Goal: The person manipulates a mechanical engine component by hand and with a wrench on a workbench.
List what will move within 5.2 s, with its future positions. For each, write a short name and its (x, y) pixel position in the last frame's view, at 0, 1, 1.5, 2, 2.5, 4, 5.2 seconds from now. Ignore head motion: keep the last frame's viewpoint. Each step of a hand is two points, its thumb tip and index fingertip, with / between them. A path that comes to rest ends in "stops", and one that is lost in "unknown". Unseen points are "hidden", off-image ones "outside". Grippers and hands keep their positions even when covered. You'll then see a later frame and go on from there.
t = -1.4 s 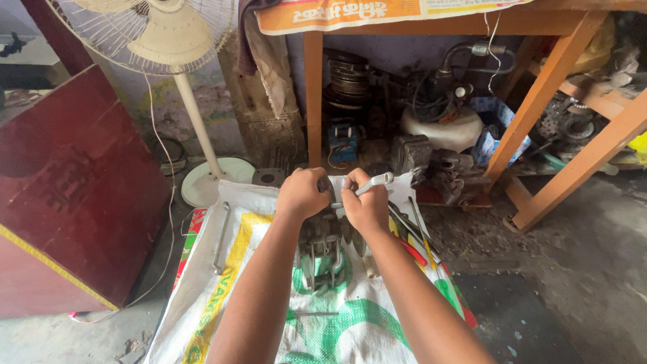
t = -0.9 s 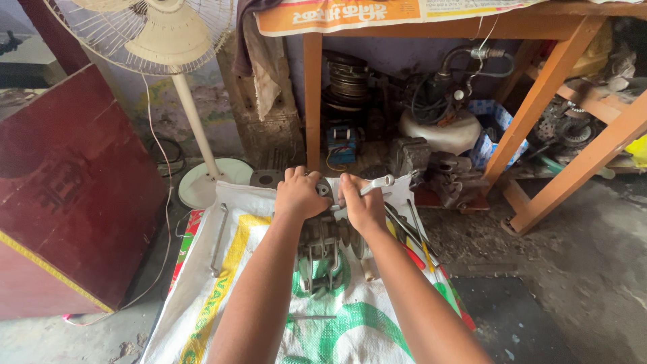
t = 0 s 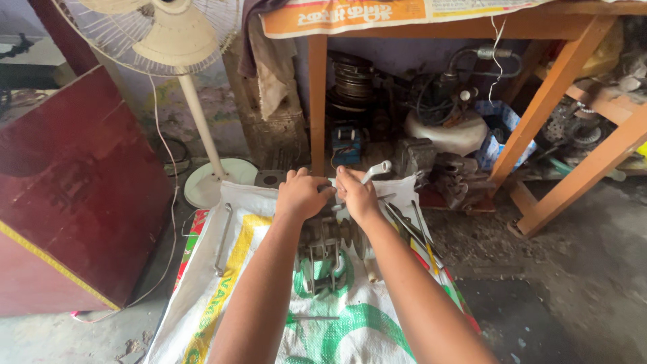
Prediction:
silver offset ring wrench: (362, 182) (357, 178) (354, 170) (353, 167) (351, 162) (345, 159) (358, 168)
right hand: (341, 170)/(344, 188) (337, 164)/(344, 180) (338, 159)/(341, 177) (338, 157)/(339, 174) (335, 156)/(337, 170) (330, 157)/(333, 167) (344, 157)/(350, 176)

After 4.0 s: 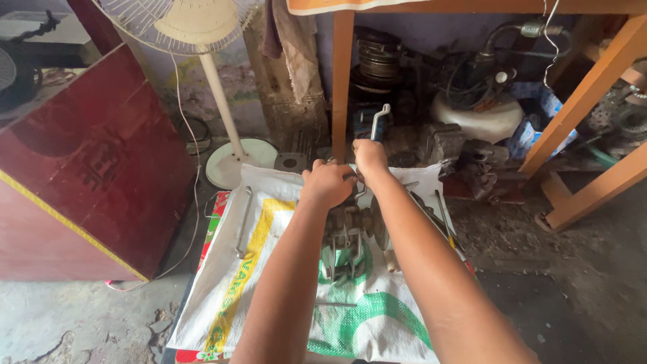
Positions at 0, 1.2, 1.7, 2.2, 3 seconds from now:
silver offset ring wrench: (371, 146) (385, 156) (389, 163) (388, 166) (393, 168)
right hand: (355, 143)/(358, 154) (370, 143)/(376, 164) (371, 149)/(376, 171) stops

